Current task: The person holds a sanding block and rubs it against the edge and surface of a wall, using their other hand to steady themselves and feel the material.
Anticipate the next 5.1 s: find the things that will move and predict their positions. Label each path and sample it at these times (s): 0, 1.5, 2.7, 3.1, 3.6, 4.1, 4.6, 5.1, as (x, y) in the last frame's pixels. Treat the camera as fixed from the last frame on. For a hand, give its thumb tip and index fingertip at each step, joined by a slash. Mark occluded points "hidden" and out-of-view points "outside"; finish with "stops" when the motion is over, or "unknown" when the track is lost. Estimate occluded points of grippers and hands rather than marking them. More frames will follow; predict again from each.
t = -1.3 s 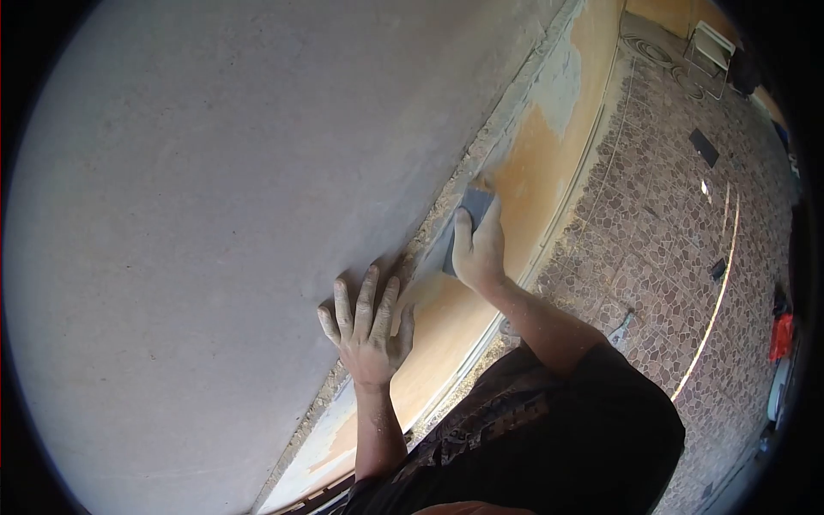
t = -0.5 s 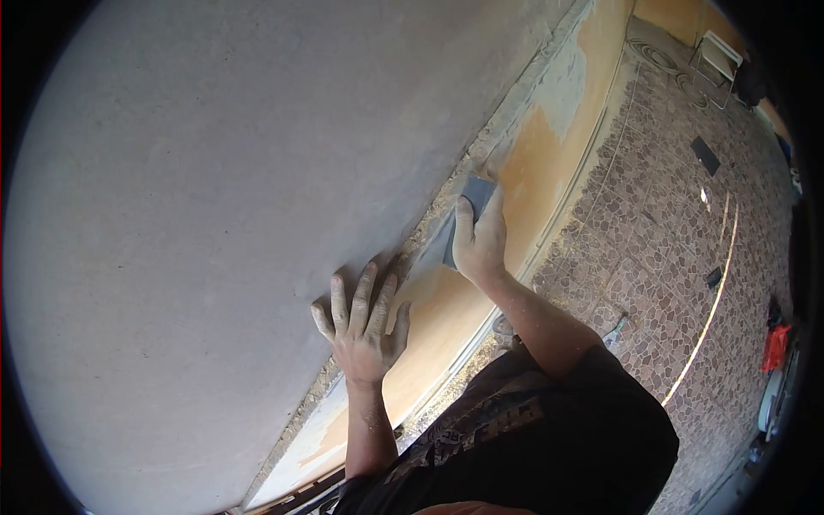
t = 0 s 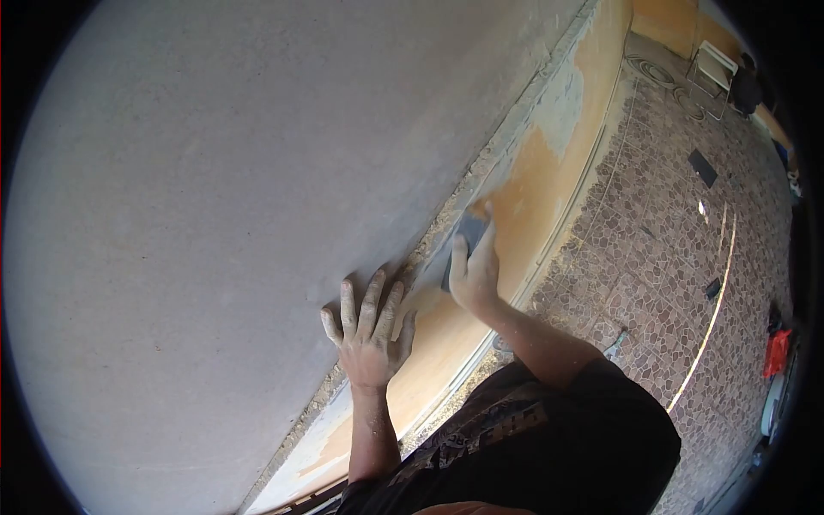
sanding block wrapped in grey sandpaper: (469, 237) (476, 214) (445, 257) (432, 277) (430, 279) (462, 238) (464, 246) (467, 238)
left hand: (407, 313)/(397, 286) (410, 313)/(399, 287) (405, 311)/(397, 288) (404, 311)/(395, 288) (401, 316)/(392, 294) (372, 318)/(332, 303) (377, 314)/(342, 296) (373, 323)/(348, 302)
right hand: (459, 237)/(493, 205) (462, 221)/(491, 184) (434, 272)/(455, 235) (426, 294)/(445, 255) (427, 295)/(442, 256) (448, 252)/(471, 217) (462, 252)/(478, 217) (463, 245)/(478, 213)

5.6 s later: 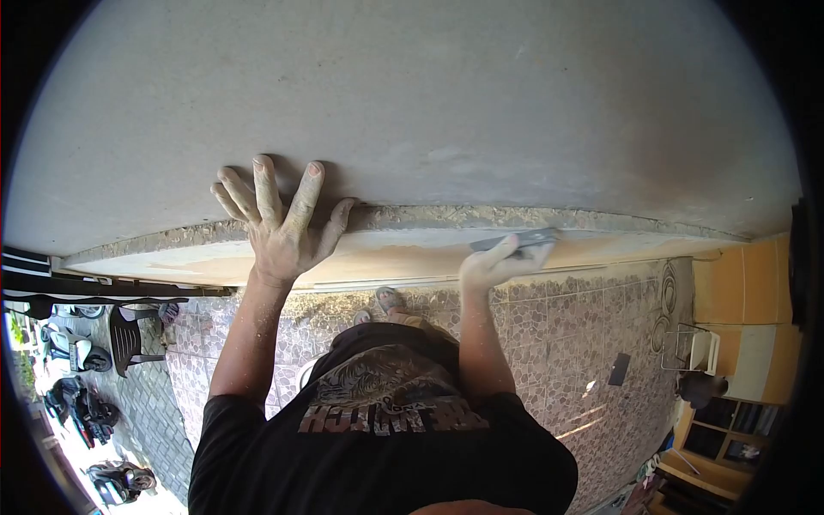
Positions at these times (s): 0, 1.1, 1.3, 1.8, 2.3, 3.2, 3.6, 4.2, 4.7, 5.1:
sanding block wrapped in grey sandpaper: (521, 239) (556, 231) (434, 253) (487, 243) (513, 235) (486, 240) (495, 235) (552, 242) (539, 237) (548, 235)
left hand: (346, 204)/(326, 160) (351, 205)/(336, 162) (346, 200)/(333, 157) (350, 202)/(335, 157) (329, 209)/(308, 166) (271, 235)/(262, 193) (269, 221)/(230, 175) (294, 220)/(265, 169) (303, 208)/(285, 164) (298, 209)/(284, 169)
right hand: (515, 239)/(544, 235) (540, 224)/(571, 230) (425, 247)/(456, 243) (479, 240)/(508, 237) (495, 232)/(529, 234) (476, 233)/(499, 243) (463, 230)/(494, 237) (530, 234)/(542, 240) (529, 226)/(542, 237) (550, 232)/(555, 233)

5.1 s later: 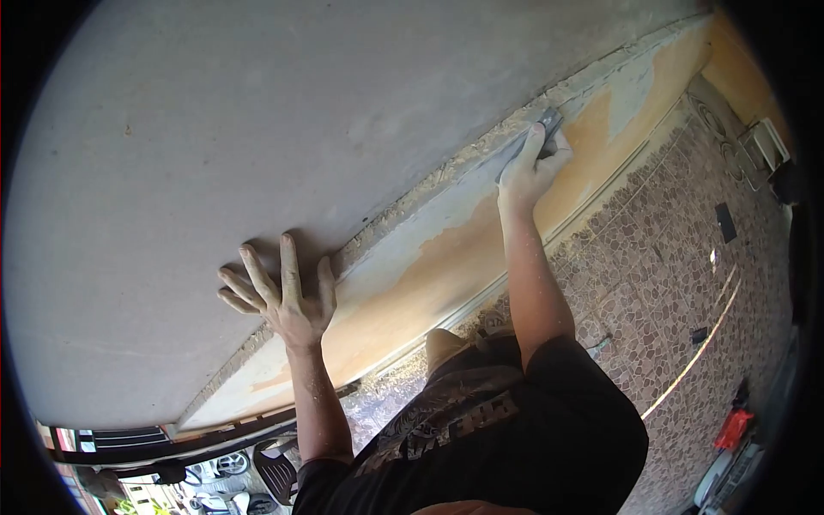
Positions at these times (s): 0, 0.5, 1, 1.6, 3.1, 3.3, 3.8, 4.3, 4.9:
sanding block wrapped in grey sandpaper: (541, 134) (513, 153) (512, 155) (548, 136) (413, 242) (521, 156) (543, 149) (517, 167) (418, 245)
left hand: (322, 262)/(285, 236) (322, 259)/(293, 234) (320, 261)/(292, 236) (310, 264)/(287, 243) (302, 268)/(279, 248) (311, 267)/(286, 246) (332, 262)/(303, 229) (355, 241)/(332, 204) unknown
right hand: (537, 130)/(546, 128) (499, 153)/(523, 141) (506, 155)/(524, 146) (526, 146)/(546, 139) (402, 245)/(435, 221) (509, 153)/(528, 146) (513, 151)/(535, 143) (498, 163)/(523, 160) (399, 254)/(429, 231)

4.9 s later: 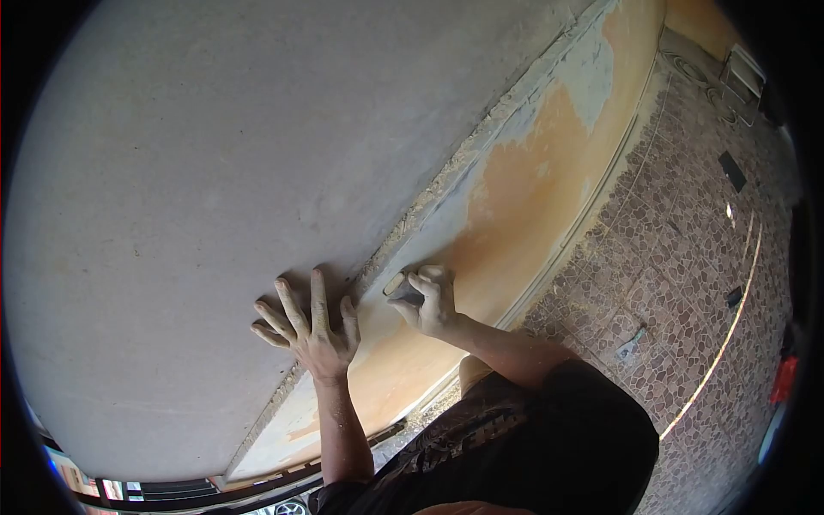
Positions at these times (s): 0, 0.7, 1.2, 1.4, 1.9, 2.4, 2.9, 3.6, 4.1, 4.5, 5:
sanding block wrapped in grey sandpaper: (404, 290) (475, 191) (496, 179) (431, 288) (430, 284) (499, 233) (488, 222) (440, 228) (412, 280) (449, 264) (449, 272)
right hand: (391, 300)/(408, 276) (451, 197)/(480, 181) (479, 180)/(504, 170) (422, 290)/(442, 269) (420, 292)/(434, 269) (487, 227)/(505, 221) (476, 223)/(495, 209) (427, 239)/(454, 210) (400, 290)/(418, 263) (437, 271)/(457, 248) (436, 280)/(457, 256)

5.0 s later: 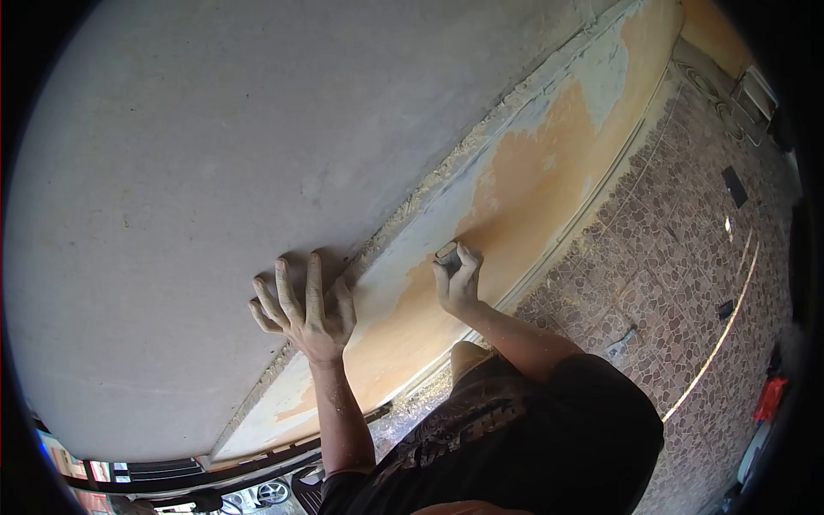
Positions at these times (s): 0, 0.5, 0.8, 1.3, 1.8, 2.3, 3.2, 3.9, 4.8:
sanding block wrapped in grey sandpaper: (448, 257) (449, 226) (396, 273) (415, 253) (470, 207) (483, 179) (507, 152) (404, 256) (432, 241)
left hand: (336, 283)/(315, 261) (335, 280)/(314, 258) (336, 280)/(315, 258) (334, 296)/(315, 269) (331, 296)/(316, 269) (334, 296)/(317, 270) (319, 298)/(314, 272) stops
right hand: (434, 264)/(457, 242) (431, 233)/(460, 207) (393, 276)/(407, 251) (408, 261)/(427, 235) (449, 208)/(482, 186) (461, 181)/(489, 160) (473, 160)/(508, 141) (396, 266)/(407, 231) (426, 245)/(443, 214)

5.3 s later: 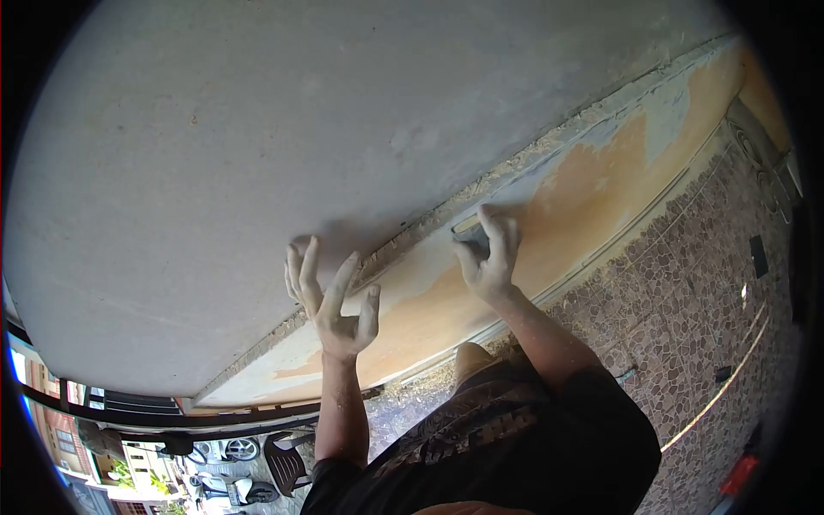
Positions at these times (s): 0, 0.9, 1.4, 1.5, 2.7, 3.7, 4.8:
sanding block wrapped in grey sandpaper: (471, 237) (487, 234) (490, 231) (527, 199) (452, 243) (578, 173) (574, 187)
left hand: (373, 286)/(356, 256) outside/(292, 505) outside (291, 450)/(262, 351) (329, 269)/(286, 244) (328, 267)/(282, 246) (336, 264)/(294, 242)
right hand: (453, 241)/(483, 206) (470, 235)/(500, 205) (476, 232)/(502, 201) (510, 199)/(541, 175) (436, 254)/(463, 217) (564, 177)/(593, 170) (563, 187)/(585, 185)

